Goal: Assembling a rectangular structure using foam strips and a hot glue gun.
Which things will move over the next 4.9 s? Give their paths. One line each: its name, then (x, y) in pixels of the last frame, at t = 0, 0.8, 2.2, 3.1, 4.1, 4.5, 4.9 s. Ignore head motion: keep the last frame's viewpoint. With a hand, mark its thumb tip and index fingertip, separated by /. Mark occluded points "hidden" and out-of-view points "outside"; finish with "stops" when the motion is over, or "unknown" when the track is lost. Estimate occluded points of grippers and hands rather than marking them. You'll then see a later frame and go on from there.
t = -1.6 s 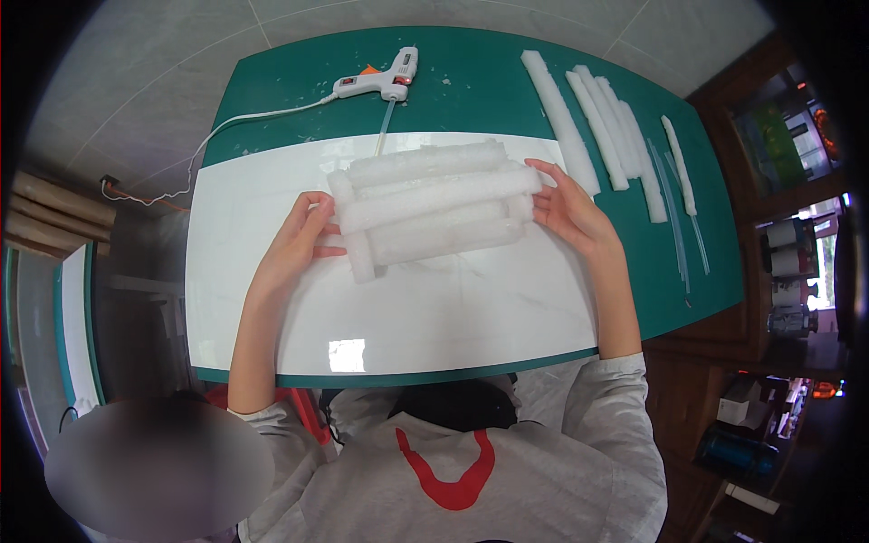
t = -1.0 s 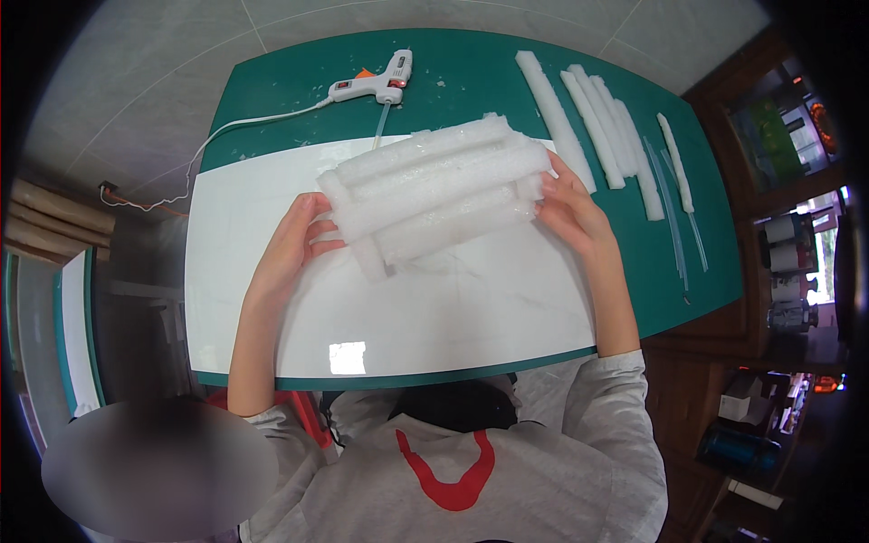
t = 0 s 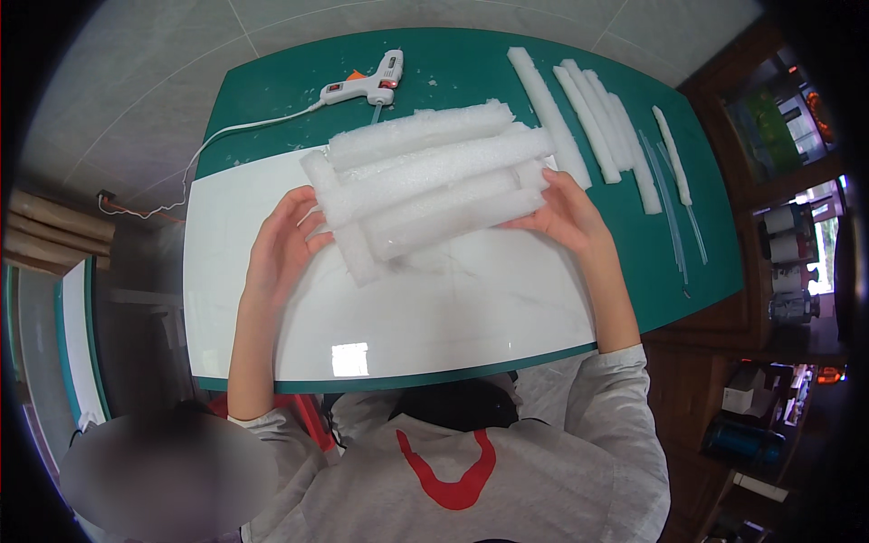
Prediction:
white foam frame with crossbar: (429, 185) (469, 133) (725, 218) (716, 211) (722, 216) stops
bunch of translucent glue sticks: (671, 209) (671, 209) (671, 209) (671, 209) (664, 178) (663, 180) (658, 185)
left hand: (285, 200)/(315, 191) (294, 217)/(326, 188) (306, 227)/(337, 203) (295, 215)/(324, 194) (301, 227)/(334, 205) (307, 231)/(338, 210) (309, 231)/(341, 212)
right hand: (542, 170)/(515, 153) (574, 162)/(537, 140) (731, 242)/(723, 246) (714, 236)/(712, 238) (660, 208)/(684, 205) (658, 212)/(667, 203) (652, 222)/(658, 211)

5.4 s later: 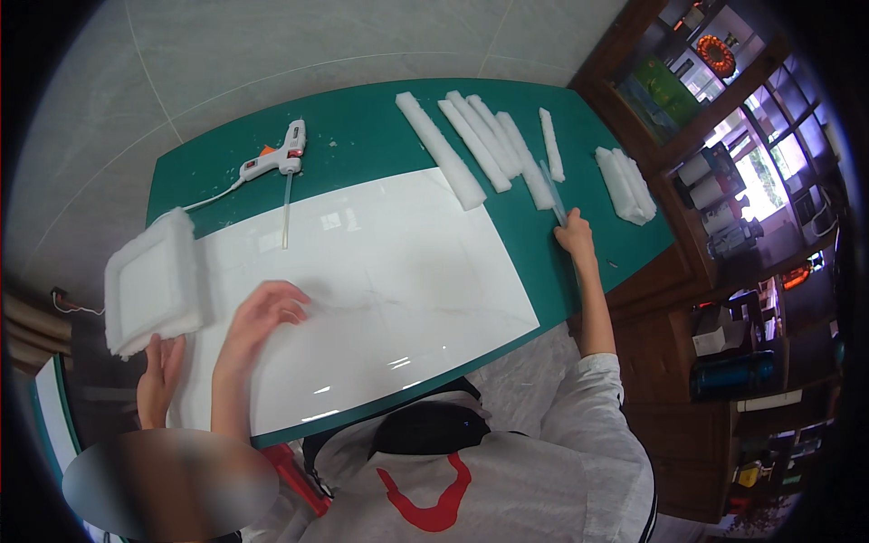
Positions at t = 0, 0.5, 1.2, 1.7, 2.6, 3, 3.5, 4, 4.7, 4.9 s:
rectangular white foam tray: (153, 282) (153, 282) (153, 282) (153, 282) (187, 277) (192, 264) (202, 263) (362, 294) (393, 303) (393, 303)
bunch of translucent glue sticks: (554, 194) (593, 166) (545, 156) (558, 168) (571, 200) stops
white foam strip: (496, 132) (496, 132) (496, 132) (496, 132) (496, 132) (496, 132) (489, 134) (485, 133) (537, 92) (551, 102)
left hand: (280, 318)/(297, 292) (375, 483)/(396, 454) (384, 471)/(408, 443) (353, 433)/(357, 406) (128, 310)/(133, 304) (151, 299)/(144, 292) (138, 294)/(147, 289) (280, 327)/(276, 296) (238, 196)/(244, 159) (254, 188)/(261, 155)
right hand: (560, 229)/(571, 216) (589, 187)/(599, 182) (559, 177)/(562, 173) (568, 191)/(577, 184) (529, 171)/(532, 156) (510, 182)/(511, 169) (488, 178)/(496, 164) (493, 173)/(499, 153) (516, 155)/(525, 135) (489, 174)/(498, 145)

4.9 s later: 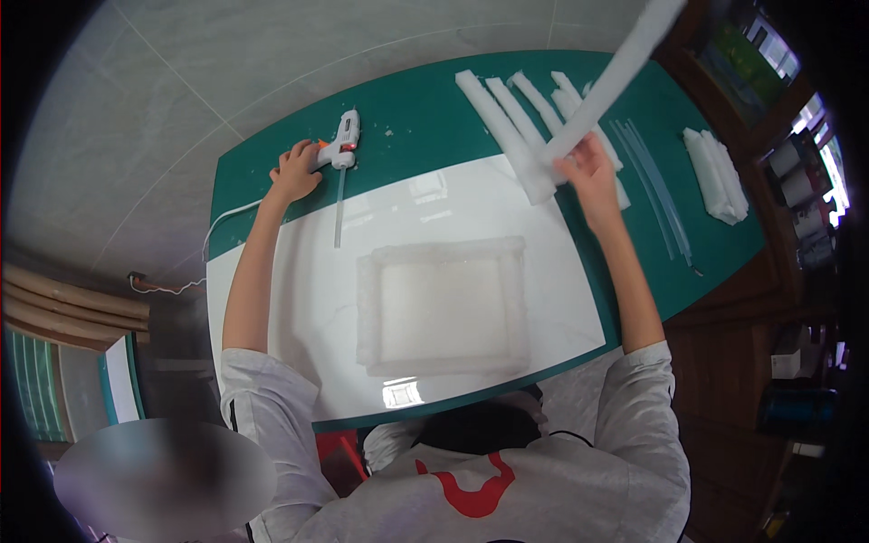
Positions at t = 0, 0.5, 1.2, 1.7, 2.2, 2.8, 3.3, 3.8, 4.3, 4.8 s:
rectangular white foam tray: (443, 307) (443, 307) (410, 249) (397, 248) stops
white hot glue gun: (339, 144) (325, 141) (193, 223) (244, 251) (255, 252) (224, 243) (230, 237) (244, 226) (271, 233) (235, 240)
white foam strip: (618, 75) (576, 145) (376, 115) (473, 127) stops
white foam strip with ragged end: (542, 107) (542, 107) (542, 107) (545, 102) (547, 97) (478, 86) (422, 237) (406, 224) (407, 221) (427, 136)
left hand: (313, 182)/(317, 148) (311, 164)/(308, 140) (198, 244)/(205, 224) (237, 271)/(245, 243) (251, 274)/(261, 248) (228, 265)/(238, 239) (227, 257)/(244, 239) (246, 248)/(273, 239) (267, 256)/(296, 251) (249, 275)/(262, 255)
right hand: (555, 163)/(564, 128) (501, 289)/(486, 247) (403, 198)/(404, 173) (566, 133)/(576, 122) (568, 131)/(568, 128) (556, 145)/(553, 117) (498, 232)/(484, 215) (471, 197)/(462, 192) (465, 192)/(462, 197) (499, 169)/(494, 164)

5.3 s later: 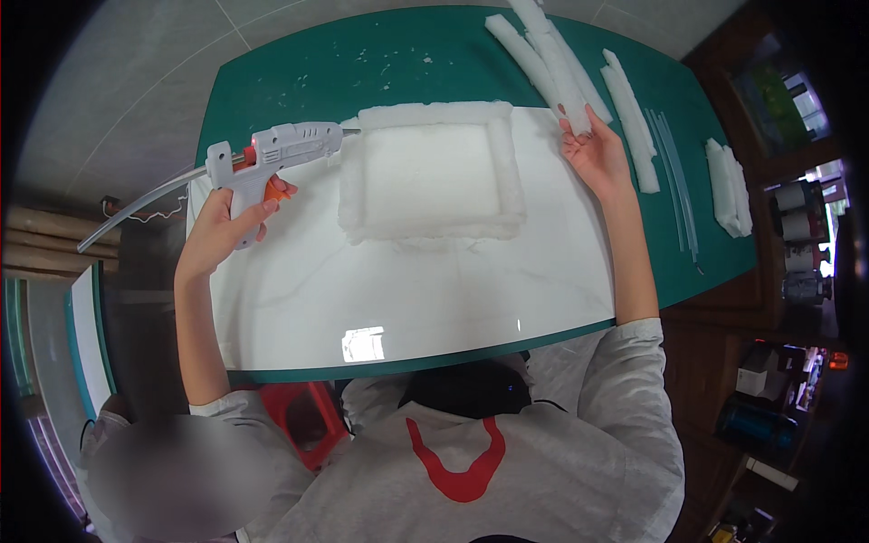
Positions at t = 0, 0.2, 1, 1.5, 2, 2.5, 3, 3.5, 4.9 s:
white hot glue gun: (272, 156) (271, 160) (266, 185) (266, 190) (351, 109) (441, 116) (440, 118) (338, 39) (322, 91)
white foam strip with ragged end: (554, 57) (564, 59) (569, 60) (566, 62) (585, 62) (609, 66) (606, 65) (603, 64) (439, 150)
left hand: (272, 202)/(279, 191) (274, 203)/(282, 192) (265, 230)/(264, 218) (263, 230)/(261, 217) (329, 164)/(342, 145) (425, 159)/(417, 157) (427, 158)/(414, 159) (348, 82)/(348, 82) (330, 114)/(348, 117)
right hand: (588, 110)/(568, 108) (593, 106)/(569, 102) (598, 109)/(575, 103) (595, 109)/(575, 106) (609, 108)/(587, 102) (628, 107)/(605, 100) unknown

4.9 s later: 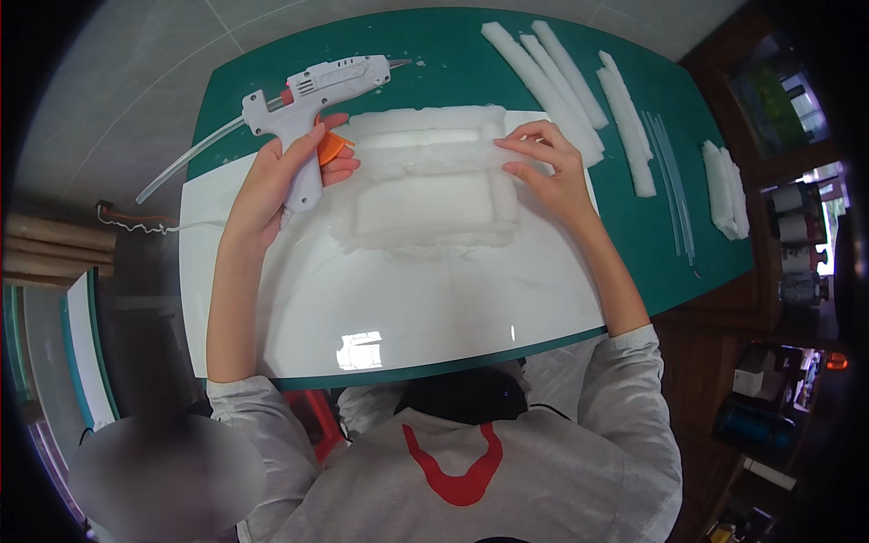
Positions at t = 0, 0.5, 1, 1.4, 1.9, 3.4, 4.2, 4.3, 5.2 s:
white foam strip with ragged end: (432, 157) (431, 160) (428, 160) (425, 161) (425, 159) (411, 165) stops
left hand: (320, 122)/(339, 123) (317, 121)/(336, 122) (310, 121)/(329, 121) (321, 129)/(330, 128) (327, 132)/(334, 129) (333, 136)/(342, 137) stops
right hand: (509, 168)/(502, 145) (518, 164)/(503, 151) (520, 168)/(501, 154) (524, 169)/(499, 156) (529, 169)/(503, 154) (523, 162)/(501, 152) (538, 167)/(504, 154) (539, 167)/(505, 153) (532, 168)/(504, 155)

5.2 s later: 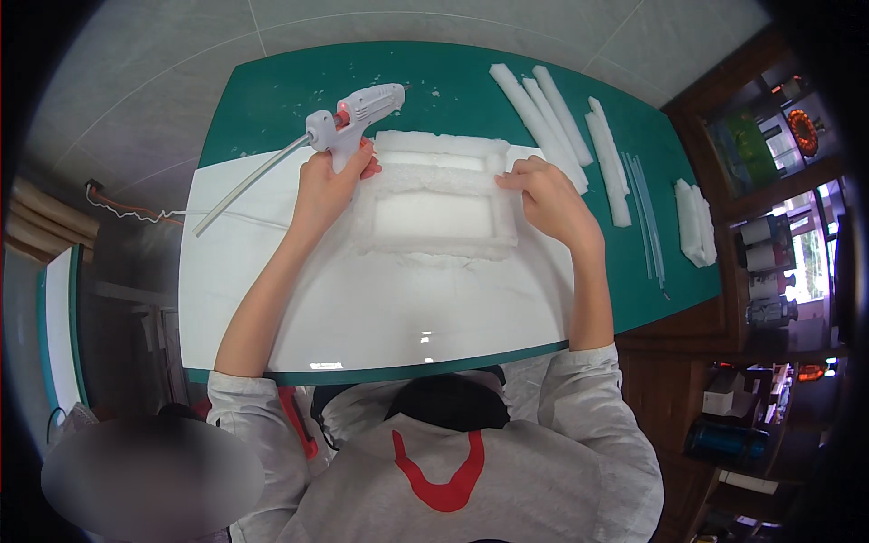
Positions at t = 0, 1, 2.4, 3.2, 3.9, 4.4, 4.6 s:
rectangular white foam tray: (436, 197) (434, 200) (682, 226) (690, 230) stops
white hot glue gun: (353, 118) (332, 171) (317, 147) (393, 105) (412, 114) (415, 114) (424, 116)
white foam strip with ragged end: (437, 179) (451, 179) (687, 221) (703, 230) stops
flat white foam strip: (611, 170) (611, 170) (611, 170) (611, 170) (608, 152) (603, 156) (599, 153)
left hand: (366, 148)/(367, 149) (338, 203)/(351, 201) (331, 184)/(339, 178) (368, 129)/(377, 100) (387, 131)/(398, 106) (376, 132)/(391, 106) (378, 139)/(394, 105)
right hand: (529, 193)/(506, 180) (527, 235)/(525, 215) (687, 240)/(680, 236) (680, 217)/(702, 224) (598, 159)/(620, 145) (607, 181)/(612, 172) (597, 179)/(601, 165)

